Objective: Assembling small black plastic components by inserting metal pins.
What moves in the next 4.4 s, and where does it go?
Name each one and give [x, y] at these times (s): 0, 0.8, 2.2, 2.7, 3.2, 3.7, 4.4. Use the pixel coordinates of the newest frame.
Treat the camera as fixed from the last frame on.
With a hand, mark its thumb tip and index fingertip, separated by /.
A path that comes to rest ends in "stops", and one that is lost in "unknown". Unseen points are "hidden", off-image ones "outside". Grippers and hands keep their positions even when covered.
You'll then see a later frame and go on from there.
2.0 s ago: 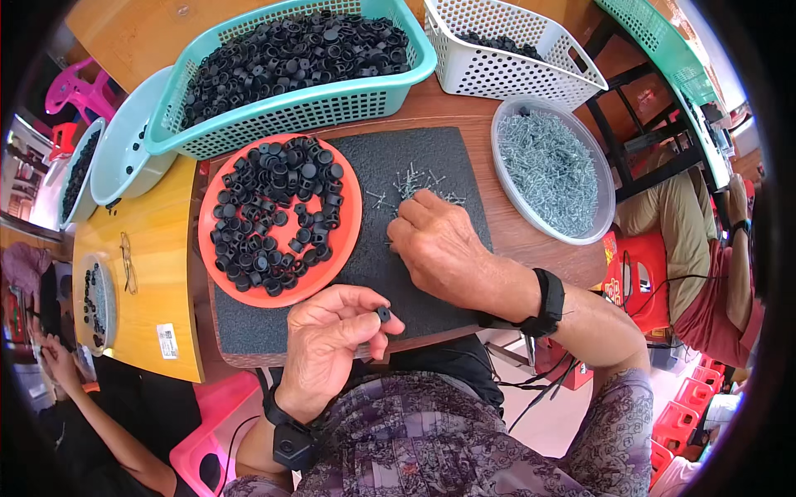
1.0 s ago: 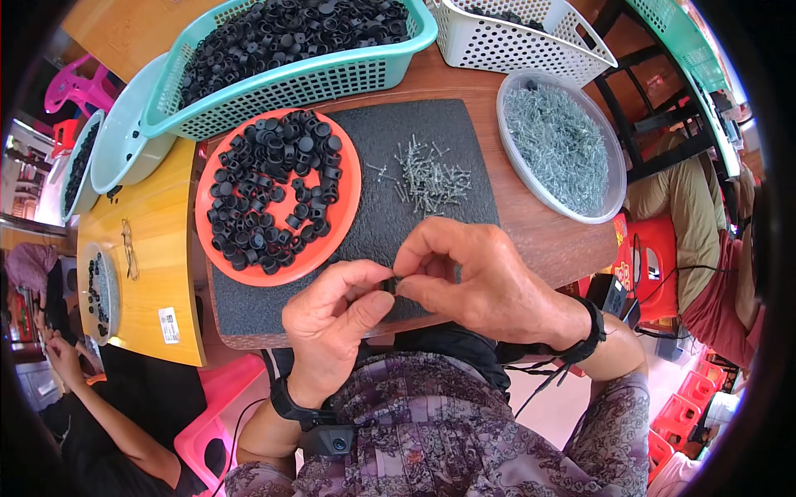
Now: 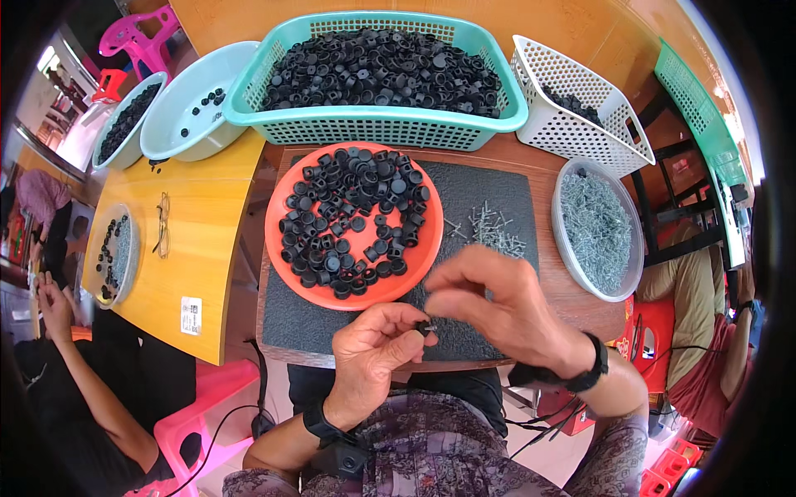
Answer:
small black plastic insert: [422, 328] [414, 330] [446, 318] [456, 322] [450, 322] stops
thin metal pin: [432, 328] [422, 330] [454, 316] [465, 321] [461, 321] stops
round black plastic cap: hidden [411, 279] [470, 314] [473, 314] [466, 323] [471, 321] [464, 324]
left hand: [423, 334]/[419, 318] [411, 335]/[410, 322] [448, 327]/[437, 307] [457, 331]/[451, 310] [451, 332]/[442, 309] [454, 334]/[449, 314] [455, 338]/[444, 322]
right hand: [441, 306]/[442, 295] [420, 296]/[419, 270] [484, 314]/[470, 299] [489, 313]/[475, 297] [483, 318]/[469, 305] [489, 322]/[477, 305] [475, 327]/[471, 304]

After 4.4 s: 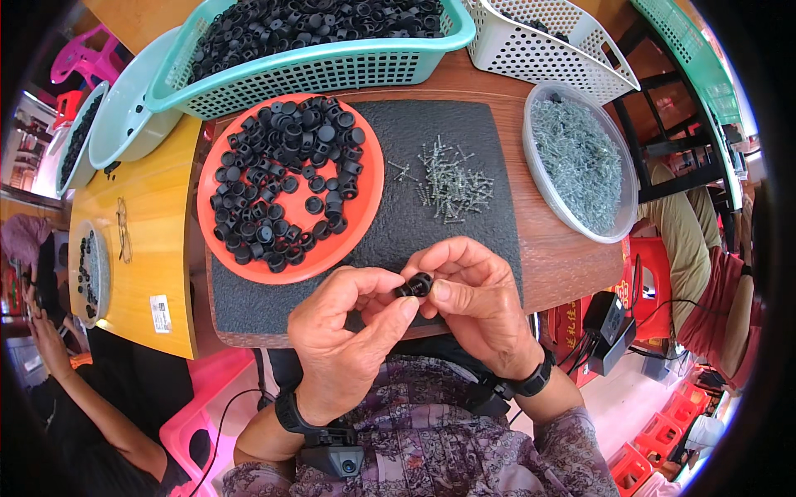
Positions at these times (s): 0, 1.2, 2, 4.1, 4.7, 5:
small black plastic insert: [403, 291] [407, 296] [415, 304] hidden hidden hidden
left hand: [409, 302]/[395, 285] [415, 310]/[398, 288] [425, 321]/[406, 282] unknown
right hand: [435, 287]/[427, 259] [432, 298]/[432, 279] [439, 305]/[443, 285] [453, 291]/[448, 273] stops

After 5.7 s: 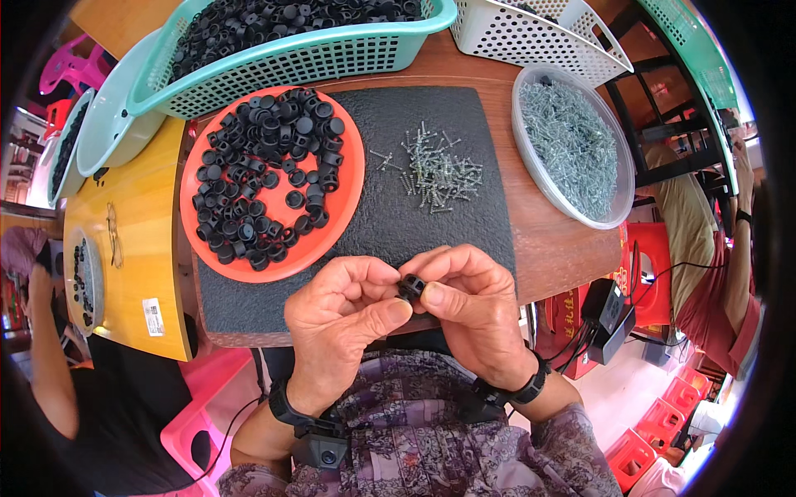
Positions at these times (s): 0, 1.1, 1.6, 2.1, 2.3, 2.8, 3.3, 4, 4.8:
left hand: [413, 303]/[389, 273] [415, 309]/[398, 267] [412, 296]/[399, 263] [413, 305]/[401, 259] [412, 307]/[402, 264] [418, 304]/[411, 263] stops
right hand: [427, 295]/[430, 272] [434, 280]/[429, 268] [439, 268]/[429, 264] [431, 287]/[431, 267] [430, 286]/[429, 267] [435, 282]/[433, 269] [436, 283]/[431, 274] [442, 281]/[436, 275] [437, 288]/[435, 281]

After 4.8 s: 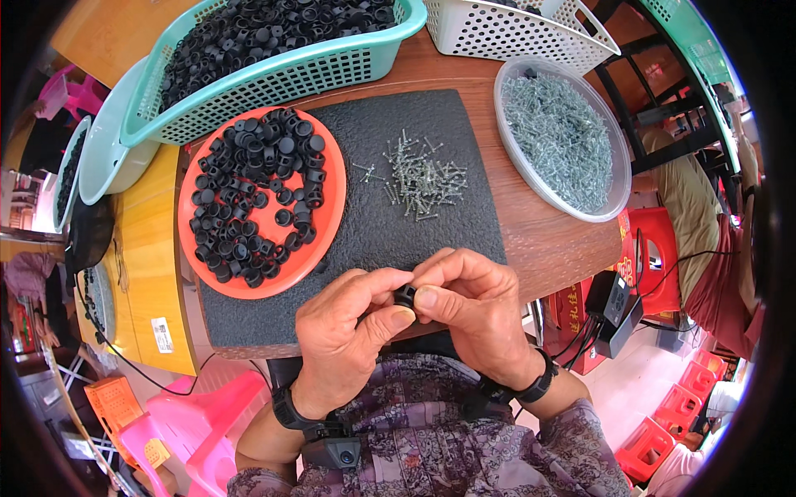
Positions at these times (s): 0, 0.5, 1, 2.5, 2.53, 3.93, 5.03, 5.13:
round black plastic cap: [405, 297] [411, 294] [410, 293] [402, 293] [400, 294] [495, 164] hidden hidden
left hand: [412, 309]/[401, 277] [418, 313]/[412, 274] [415, 311]/[407, 272] [415, 307]/[395, 279] [416, 308]/[395, 279] [375, 320]/[370, 289] [273, 203]/[281, 186] [275, 202]/[282, 187]
right hand: [423, 296]/[422, 289] [432, 286]/[430, 287] [431, 288]/[428, 284] [419, 305]/[419, 289] [418, 306]/[419, 288] [495, 182]/[499, 161] [503, 136]/[501, 130] [500, 145]/[499, 139]

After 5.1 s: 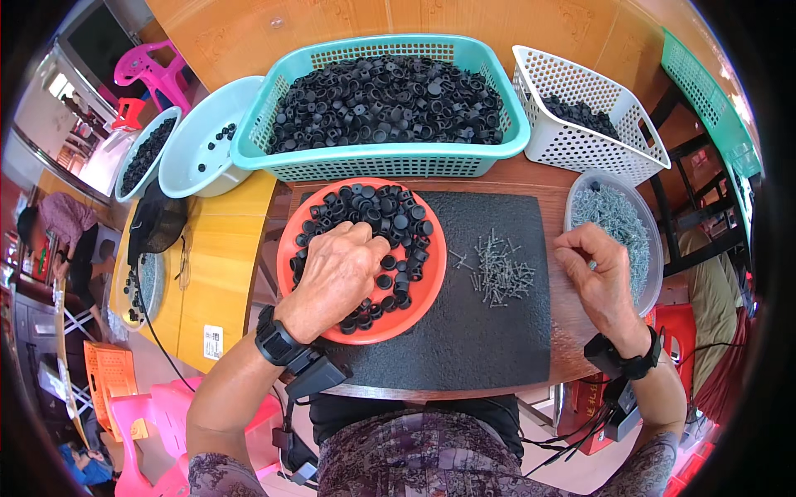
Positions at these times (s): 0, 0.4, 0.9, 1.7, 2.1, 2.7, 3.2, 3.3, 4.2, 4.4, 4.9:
small black plastic insert: hidden [382, 284] [439, 355] [444, 359] [445, 358] [448, 361] [451, 362] [449, 367] [420, 392] [406, 386] [407, 390]
thin metal pin: hidden hidden hidden hidden hidden [479, 338] [459, 365] [454, 368] [423, 384] [416, 387] [416, 391]
left hand: [371, 262]/[381, 251] [382, 295]/[376, 277] [441, 363]/[429, 327] [441, 361]/[439, 351] [442, 360]/[440, 349] [442, 363]/[446, 348] [449, 372]/[446, 350] [453, 376]/[445, 352] [416, 399]/[422, 379] [398, 390]/[405, 372] [398, 391]/[407, 378]
right hand: [564, 254]/[564, 248] [527, 305]/[528, 294] [452, 361]/[460, 348] [507, 333]/[511, 323] [505, 316]/[503, 310] [498, 341]/[499, 337] [473, 368]/[475, 363] [472, 375]/[476, 370] [443, 400]/[448, 396] [425, 313]/[420, 306] [393, 282]/[393, 272]

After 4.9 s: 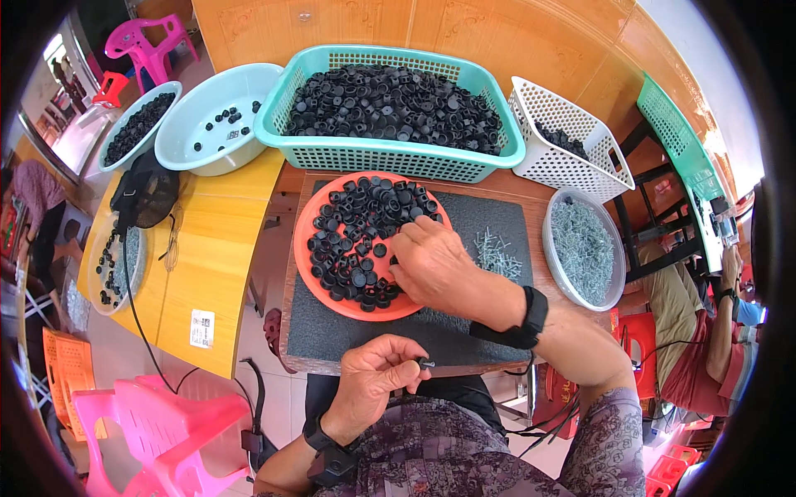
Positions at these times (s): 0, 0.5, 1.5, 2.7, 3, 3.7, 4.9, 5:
small black plastic insert: [422, 364] [450, 353] [491, 386] [473, 377] [472, 373] [462, 365] stops
thin metal pin: [430, 364] [457, 353] [495, 384] hidden hidden hidden hidden hidden
round black plastic cap: [394, 260] [467, 348] [508, 385] [483, 373] [482, 369] [472, 360] stops
left hand: [416, 364]/[419, 354] [449, 358]/[444, 341] [488, 395]/[483, 376] [471, 388]/[465, 369] [477, 382]/[466, 365] [466, 375]/[455, 359] stops
right hand: [402, 266]/[404, 256] [470, 361]/[477, 338] [503, 397]/[515, 374] [489, 379]/[483, 356] [485, 376]/[481, 351] [477, 367]/[475, 344] stops

